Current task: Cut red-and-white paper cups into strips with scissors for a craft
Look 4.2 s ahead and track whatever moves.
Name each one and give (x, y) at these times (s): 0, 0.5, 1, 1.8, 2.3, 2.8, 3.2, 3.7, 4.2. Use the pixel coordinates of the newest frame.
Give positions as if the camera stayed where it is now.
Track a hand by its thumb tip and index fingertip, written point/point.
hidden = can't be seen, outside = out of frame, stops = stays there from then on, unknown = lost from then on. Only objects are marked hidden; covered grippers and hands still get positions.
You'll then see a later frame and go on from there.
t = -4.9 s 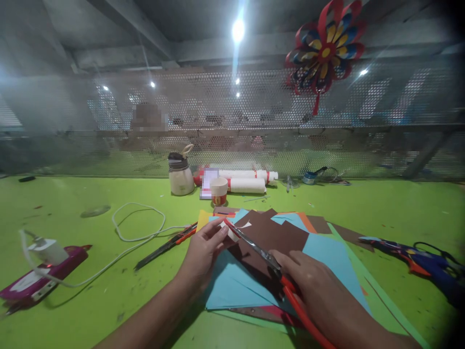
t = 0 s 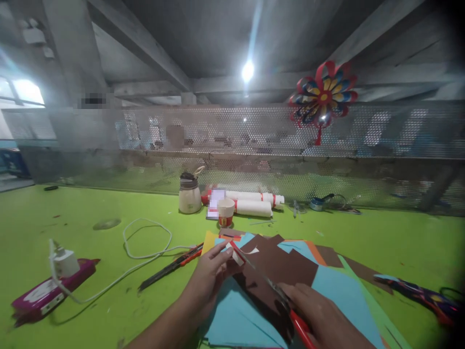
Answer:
right hand: (291, 323)/(272, 298) (298, 322)/(275, 297) (296, 321)/(273, 286) (299, 321)/(276, 296) (299, 322)/(277, 299) stops

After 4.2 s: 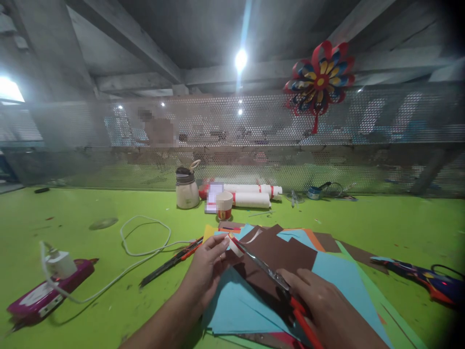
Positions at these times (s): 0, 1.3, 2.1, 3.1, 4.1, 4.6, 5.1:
right hand: (298, 305)/(277, 287) (299, 305)/(277, 287) (296, 306)/(274, 287) (296, 303)/(273, 273) (297, 308)/(273, 280) unknown

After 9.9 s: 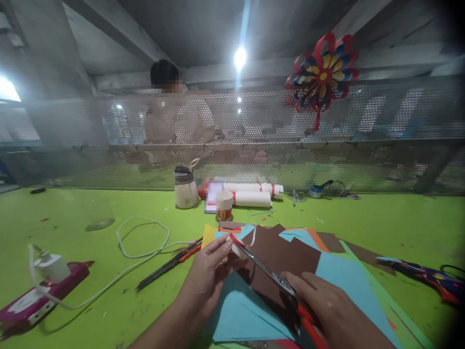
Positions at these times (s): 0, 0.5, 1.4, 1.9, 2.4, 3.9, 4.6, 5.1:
right hand: (306, 317)/(279, 288) (305, 313)/(280, 292) (304, 314)/(284, 298) (306, 317)/(280, 295) (306, 314)/(282, 294) (306, 315)/(282, 293) (301, 310)/(284, 299) (306, 316)/(277, 285)

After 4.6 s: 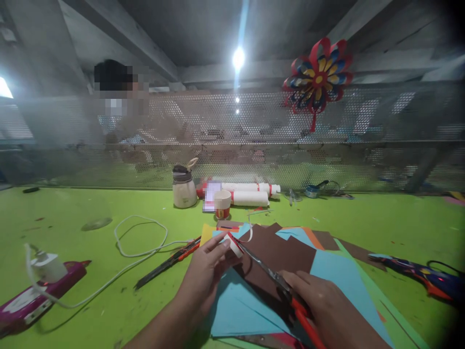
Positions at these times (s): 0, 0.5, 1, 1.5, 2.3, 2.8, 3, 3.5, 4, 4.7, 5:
right hand: (297, 305)/(280, 295) (301, 310)/(274, 282) (297, 310)/(274, 287) (291, 313)/(269, 295) (292, 311)/(270, 290) (283, 317)/(268, 292) unknown

